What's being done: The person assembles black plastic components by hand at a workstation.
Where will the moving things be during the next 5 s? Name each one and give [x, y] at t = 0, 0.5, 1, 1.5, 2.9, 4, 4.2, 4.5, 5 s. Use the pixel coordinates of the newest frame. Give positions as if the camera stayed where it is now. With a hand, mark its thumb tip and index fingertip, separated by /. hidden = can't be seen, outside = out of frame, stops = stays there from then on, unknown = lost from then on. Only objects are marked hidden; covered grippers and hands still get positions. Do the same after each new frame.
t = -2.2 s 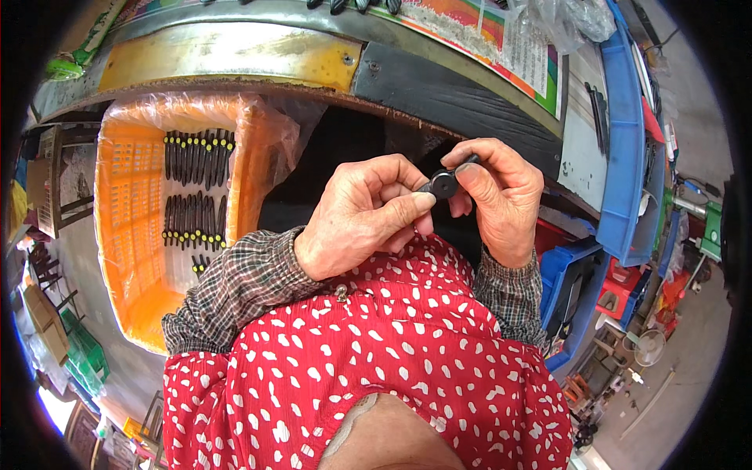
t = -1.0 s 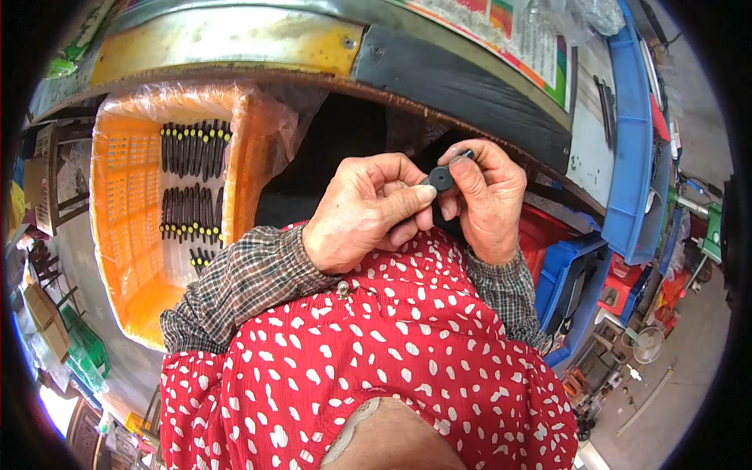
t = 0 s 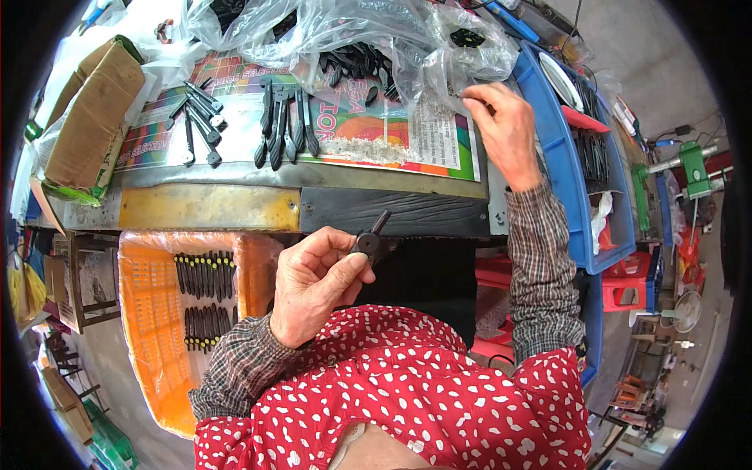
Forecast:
black plastic hinged assembly: [368, 243] [371, 240] [369, 232] [370, 231] [372, 237] [374, 244] [374, 248] [373, 248] [385, 253]
left hand: [360, 259]/[362, 253] [363, 253]/[365, 249] [362, 246]/[365, 244] [363, 245]/[366, 244] [370, 258]/[371, 254] [369, 263]/[371, 263] [371, 264]/[373, 264] [368, 264]/[372, 264] [381, 274]/[377, 252]
right hand: [470, 101]/[469, 95] [449, 88]/[454, 87] [449, 84]/[452, 80] [465, 107]/[460, 105] [376, 248]/[387, 237] [378, 242]/[374, 235] [375, 246]/[373, 242] [378, 246]/[375, 238] [390, 233]/[386, 236]

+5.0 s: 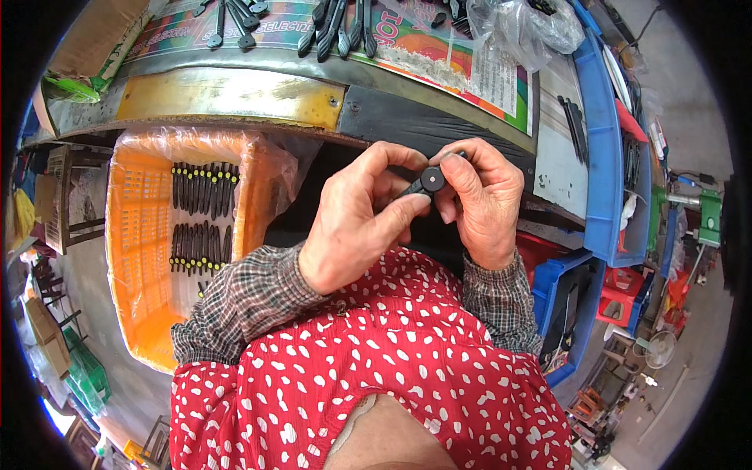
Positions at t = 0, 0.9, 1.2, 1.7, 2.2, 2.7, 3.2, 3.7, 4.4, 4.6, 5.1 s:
black plastic hinged assembly: [432, 180] [425, 143] [418, 133] [418, 134] [418, 131] [417, 133] [417, 149] [422, 154] [429, 160] [440, 165] [441, 160]
small black and yellow round cap: hidden hidden hidden hidden outside [515, 81] [481, 140] [485, 142] [468, 166] [465, 171] [457, 169]
left hand: [423, 203]/[421, 178] [402, 170]/[411, 139] [393, 157]/[405, 127] [396, 162]/[405, 129] [393, 155]/[404, 125] [398, 156]/[408, 129] [398, 172]/[408, 147] unknown
right hand: [446, 158]/[438, 161] [561, 36]/[558, 33] [541, 9]/[542, 6] [525, 6]/outside [542, 3]/outside [522, 87]/[518, 79] [479, 155]/[491, 131] [486, 154]/[495, 134] [467, 180]/[482, 149] [453, 186]/[469, 156] [450, 183]/[466, 155]

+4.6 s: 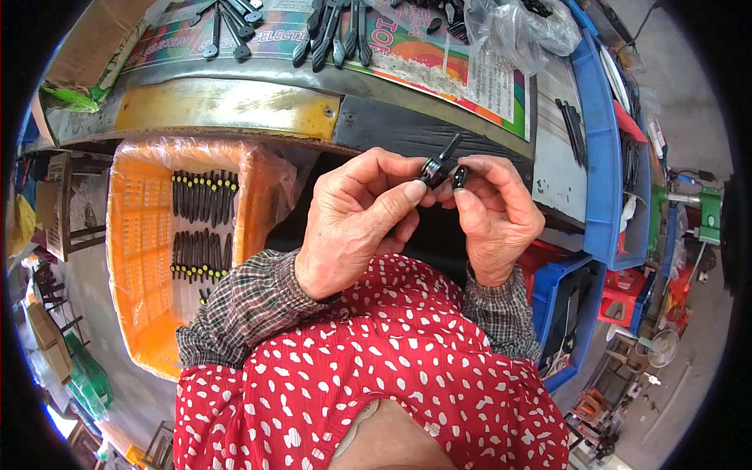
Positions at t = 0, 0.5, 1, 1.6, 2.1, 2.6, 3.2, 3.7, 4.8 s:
small black and yellow round cap: [461, 176] [452, 174] [451, 172] [445, 169] [445, 170] [446, 175] [443, 170] [439, 171] [448, 184]
left hand: [414, 186]/[422, 169] [422, 187]/[429, 170] [422, 190]/[431, 168] [421, 192]/[426, 168] [420, 191]/[425, 168] [419, 193]/[427, 172] [413, 191]/[421, 170] [413, 191]/[421, 173] [416, 204]/[426, 179]
right hand: [449, 192]/[464, 161] [445, 188]/[461, 160] [444, 187]/[460, 163] [440, 180]/[453, 163] [443, 175]/[456, 151] [436, 185]/[462, 162] [429, 181]/[453, 158] [431, 170]/[445, 167] [432, 203]/[462, 171]

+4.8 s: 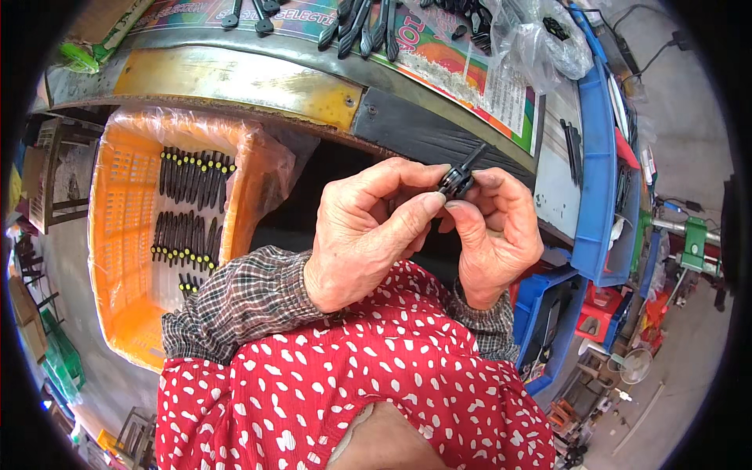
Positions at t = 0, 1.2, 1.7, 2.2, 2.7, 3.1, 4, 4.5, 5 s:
black plastic hinged assembly: [455, 181] [457, 176] [451, 173] [449, 172] [446, 174] [449, 177] [442, 172] [434, 174] [435, 174]
left hand: [435, 203]/[446, 179] [437, 199]/[449, 174] [430, 196]/[442, 169] [430, 194]/[441, 170] [427, 197]/[439, 168] [426, 200]/[439, 173] [418, 198]/[431, 171] [416, 199]/[425, 173] [414, 197]/[424, 174]
right hand: [447, 203]/[478, 175] [459, 179]/[491, 168] [446, 185]/[477, 168] [457, 173]/[463, 172] [457, 181]/[474, 139] [451, 182]/[480, 127] [455, 169]/[485, 122] [424, 173]/[453, 172] [420, 178]/[450, 172]

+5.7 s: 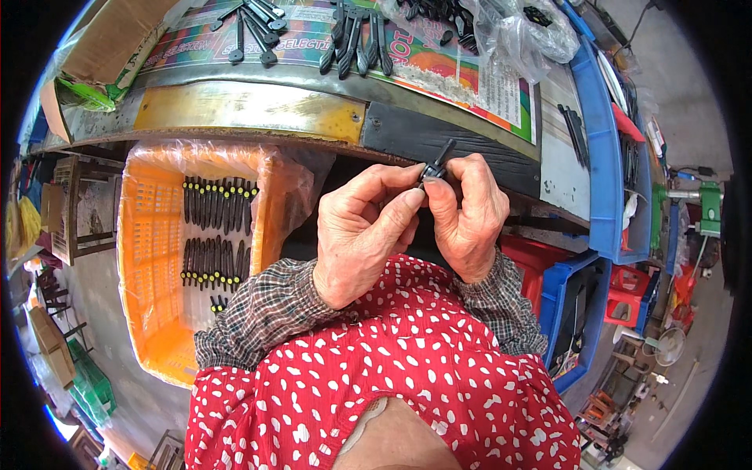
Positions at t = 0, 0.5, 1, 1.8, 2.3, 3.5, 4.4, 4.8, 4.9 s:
black plastic hinged assembly: [432, 173] [433, 172] [429, 175] [395, 185] [196, 256] [213, 305] hidden hidden hidden
left hand: [414, 198]/[421, 174] [419, 196]/[426, 172] [415, 196]/[423, 178] [371, 218]/[361, 194] [203, 263]/[195, 255] [209, 304]/[207, 298] [194, 216]/[190, 207] [227, 76]/[230, 64] [227, 57]/[234, 45]
right hand: [417, 181]/[446, 170] [429, 168]/[447, 175] [422, 176]/[443, 174] [415, 177]/[421, 178] [381, 181]/[394, 180] [392, 181]/[402, 180] [381, 195]/[394, 188] [399, 198]/[419, 189] [404, 197]/[424, 190]

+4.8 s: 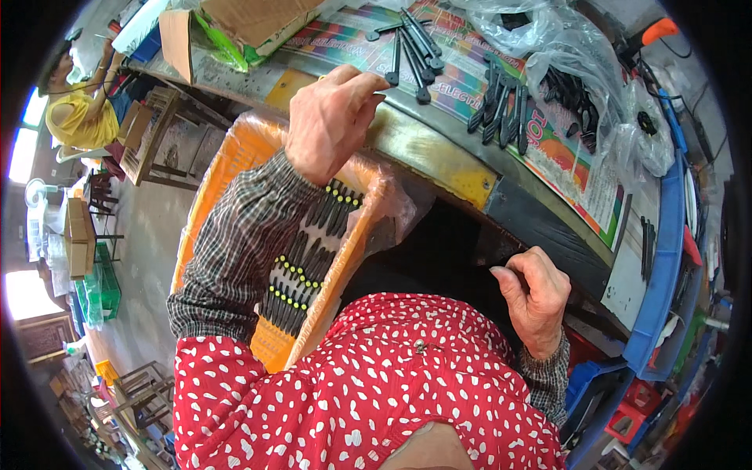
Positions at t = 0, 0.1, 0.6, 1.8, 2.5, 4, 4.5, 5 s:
black plastic arm with round head: [490, 85] [490, 85] [490, 85] [498, 59] [474, 39] outside [547, 120] [551, 210]
slim black plastic arm: hidden hidden hidden [644, 235] [639, 242] [637, 243] [597, 250] [575, 263]
left hand: [373, 97]/[379, 87] [375, 77]/[384, 68] [427, 73]/[431, 64] [485, 62]/[486, 43] [468, 48]/[472, 41] [508, 17]/[503, 11] [542, 143]/[545, 130] [552, 227]/[559, 207]
right hand: [493, 271]/[513, 269] [497, 272]/[516, 271] [495, 272]/[514, 272] [644, 251]/[651, 250] [643, 258]/[646, 254] [633, 253]/[640, 244] [589, 260]/[592, 250] [564, 275]/[569, 267]

